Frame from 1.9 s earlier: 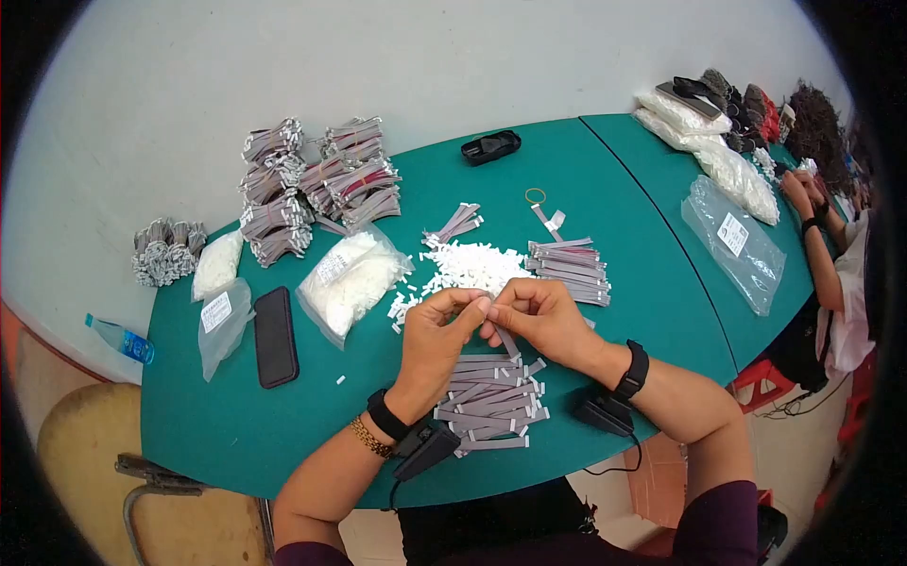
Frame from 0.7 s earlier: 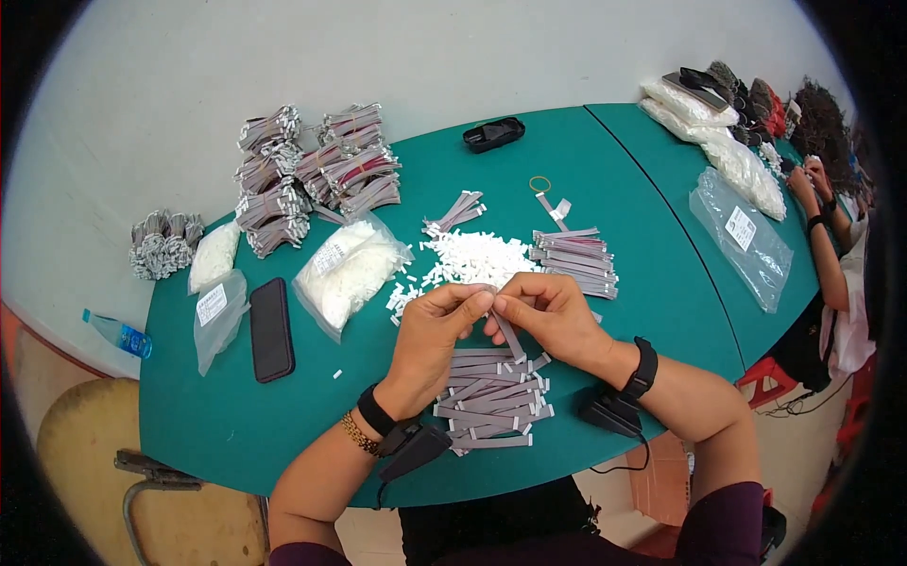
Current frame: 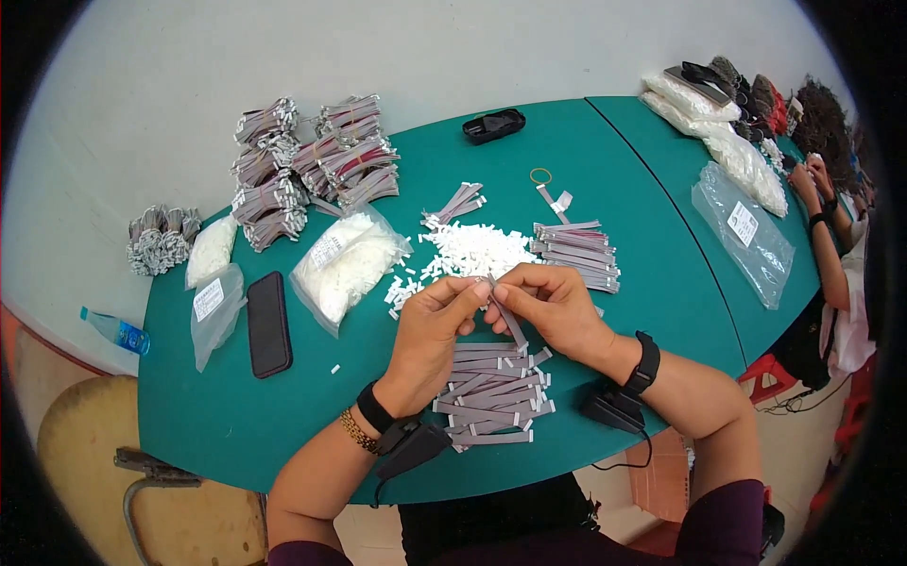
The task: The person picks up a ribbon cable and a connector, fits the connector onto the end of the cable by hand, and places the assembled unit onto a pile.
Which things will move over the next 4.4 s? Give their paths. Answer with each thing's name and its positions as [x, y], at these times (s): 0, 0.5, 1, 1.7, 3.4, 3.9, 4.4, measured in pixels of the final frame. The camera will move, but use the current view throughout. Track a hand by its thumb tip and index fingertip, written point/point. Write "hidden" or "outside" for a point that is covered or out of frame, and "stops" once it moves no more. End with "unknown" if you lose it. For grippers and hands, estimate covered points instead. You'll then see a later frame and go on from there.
grey ribbon cable: [507, 314] [508, 315] [509, 317] [518, 312] [499, 297] stops
left hand: [485, 288]/[490, 296] [486, 289]/[490, 294] [488, 289]/[493, 287] [474, 280]/[484, 286] [469, 312]/[469, 309] [469, 308]/[473, 296] [482, 309]/[474, 302]

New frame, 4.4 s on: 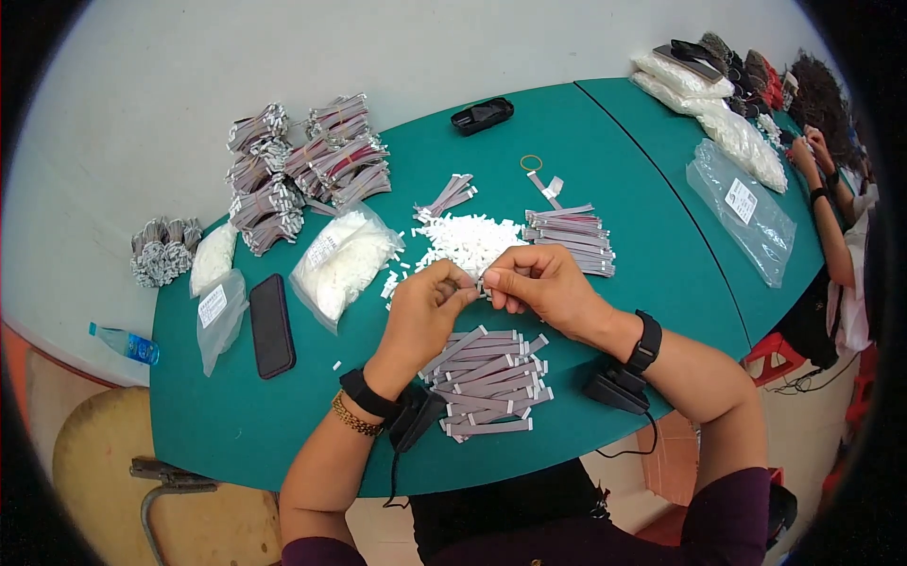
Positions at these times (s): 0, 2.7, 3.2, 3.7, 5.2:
left hand: [476, 300]/[468, 293] [467, 276]/[482, 274] [467, 278]/[481, 277] unknown
right hand: [490, 279]/[489, 291] [487, 292]/[486, 304] [487, 291]/[486, 304] [486, 291]/[486, 305] [483, 299]/[492, 308]

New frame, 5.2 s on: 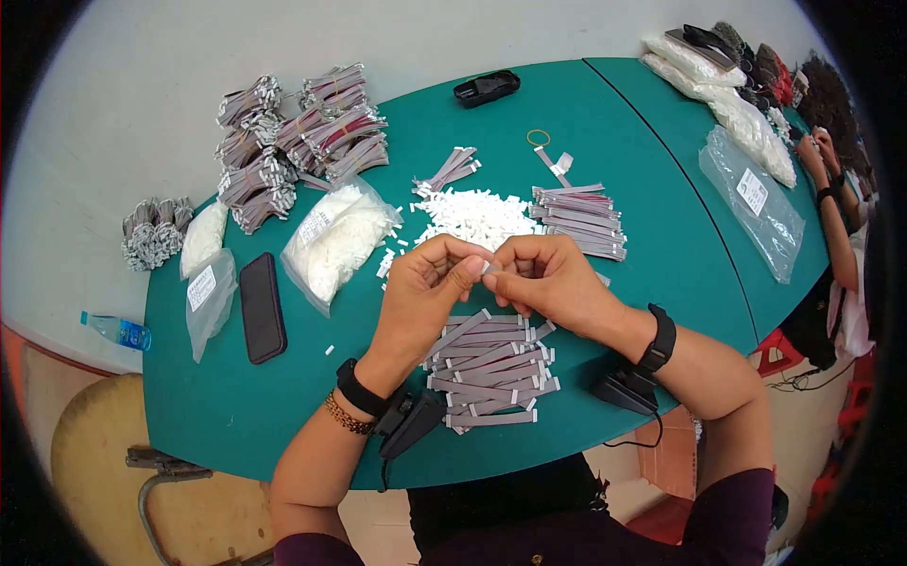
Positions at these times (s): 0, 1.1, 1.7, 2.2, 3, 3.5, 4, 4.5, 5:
grey ribbon cable: [495, 267] [493, 273] [487, 274] [483, 276] [484, 271] [483, 273] [496, 320] [479, 325] [479, 325]
grey ribbon cable: hidden hidden hidden hidden hidden hidden [573, 266] [555, 257] [563, 257]
left hand: [482, 262]/[487, 260] [479, 259]/[466, 284] [487, 266]/[474, 295] [472, 256]/[470, 283] [471, 252]/[467, 280] [466, 252]/[465, 268] [457, 297]/[444, 307] [490, 317]/[486, 305] [480, 314]/[474, 311]
right hand: [488, 281]/[497, 290] [488, 278]/[493, 295] [488, 286]/[492, 309] [488, 278]/[492, 303] [490, 271]/[495, 298] [493, 274]/[504, 300] [544, 229]/[555, 236] [572, 253]/[578, 249] [574, 259]/[583, 253]

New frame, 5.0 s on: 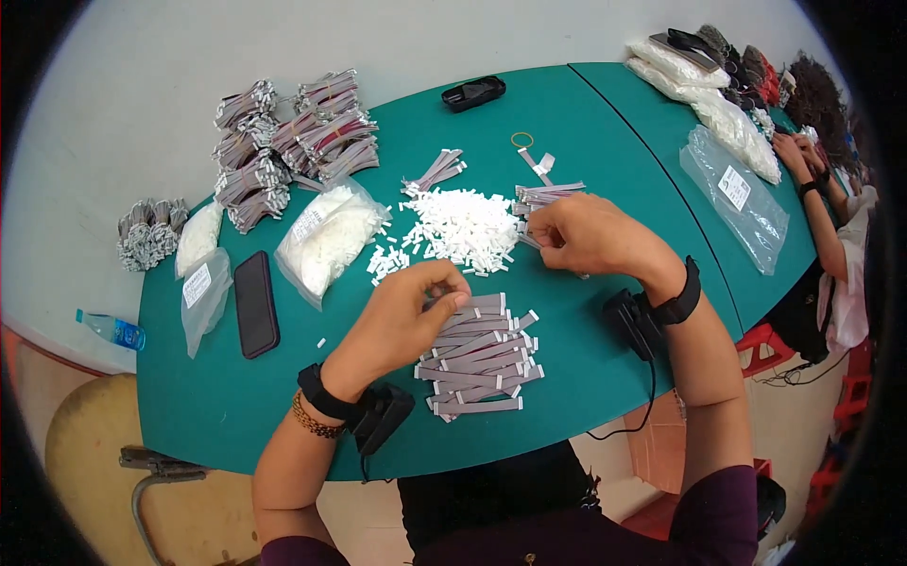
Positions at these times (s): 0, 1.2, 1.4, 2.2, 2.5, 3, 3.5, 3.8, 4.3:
grey ribbon cable: [544, 250] [489, 268] [484, 269] [487, 277] [494, 276] [495, 278] [475, 257] stops
grey ribbon cable: hidden [496, 221] [537, 214] hidden hidden hidden hidden hidden hidden
left hand: [465, 305]/[460, 303] [470, 260]/[470, 263] [466, 259]/[466, 266] [461, 255]/[465, 252] stops
right hand: [555, 253]/[564, 248] [509, 232]/[511, 239] [535, 209]/[543, 210] [477, 276]/[482, 293] [477, 262]/[475, 279] stops

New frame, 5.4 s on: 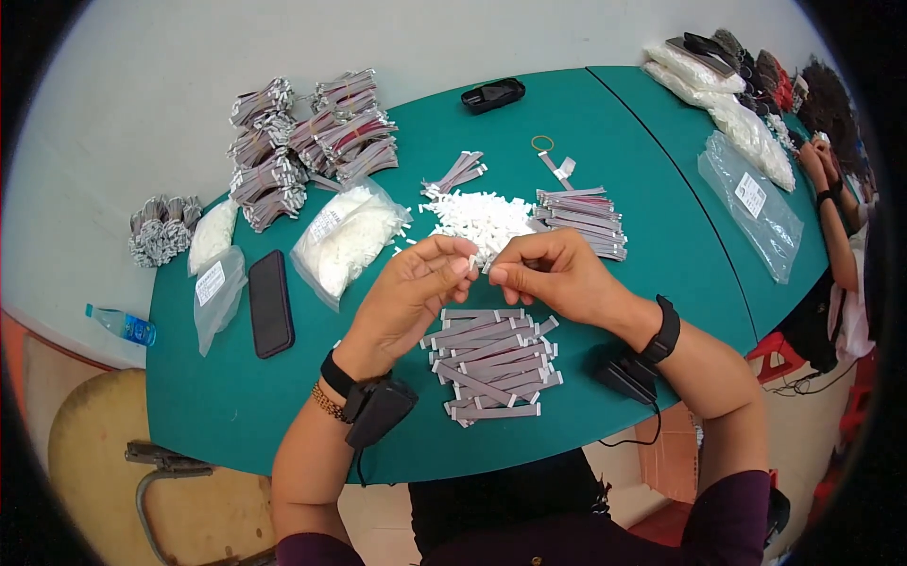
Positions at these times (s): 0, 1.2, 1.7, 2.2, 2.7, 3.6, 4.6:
small white connector: [472, 262] hidden hidden [485, 272] stops

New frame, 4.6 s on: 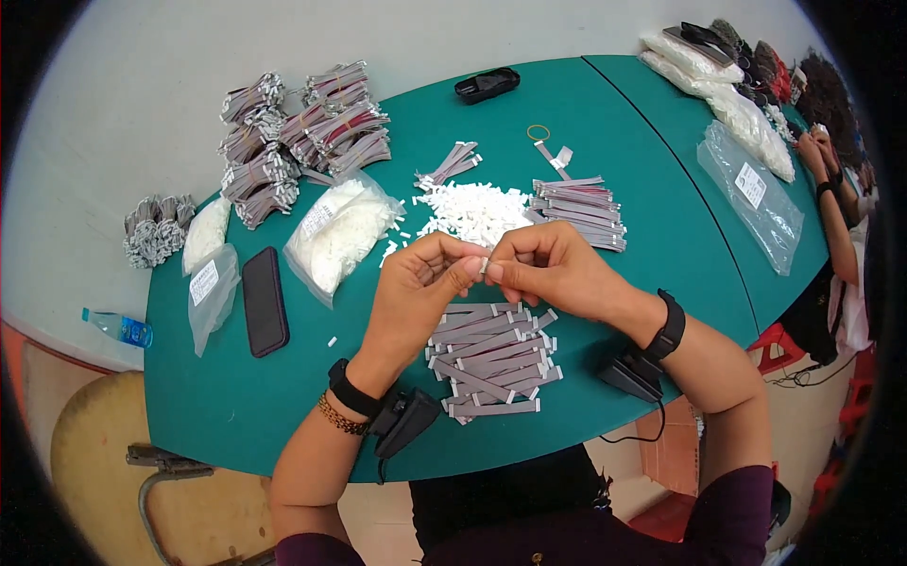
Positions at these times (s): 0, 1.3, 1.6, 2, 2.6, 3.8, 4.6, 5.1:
grey ribbon cable: [492, 266] [488, 275] [487, 274] [485, 273] [507, 230] [500, 275] stops
small white connector: [483, 266] hidden hidden [480, 272] [535, 189] [514, 309] [526, 314] [524, 315]
left hand: [480, 263]/[482, 258] [484, 264]/[471, 289] [483, 265]/[477, 289] [481, 254]/[473, 283] [485, 269]/[481, 279] [475, 254]/[481, 254] stops
right hand: [492, 270]/[499, 289] [487, 283]/[498, 308] [487, 284]/[498, 310] [485, 279]/[496, 299] [521, 205]/[520, 221] [497, 257]/[484, 274] stops

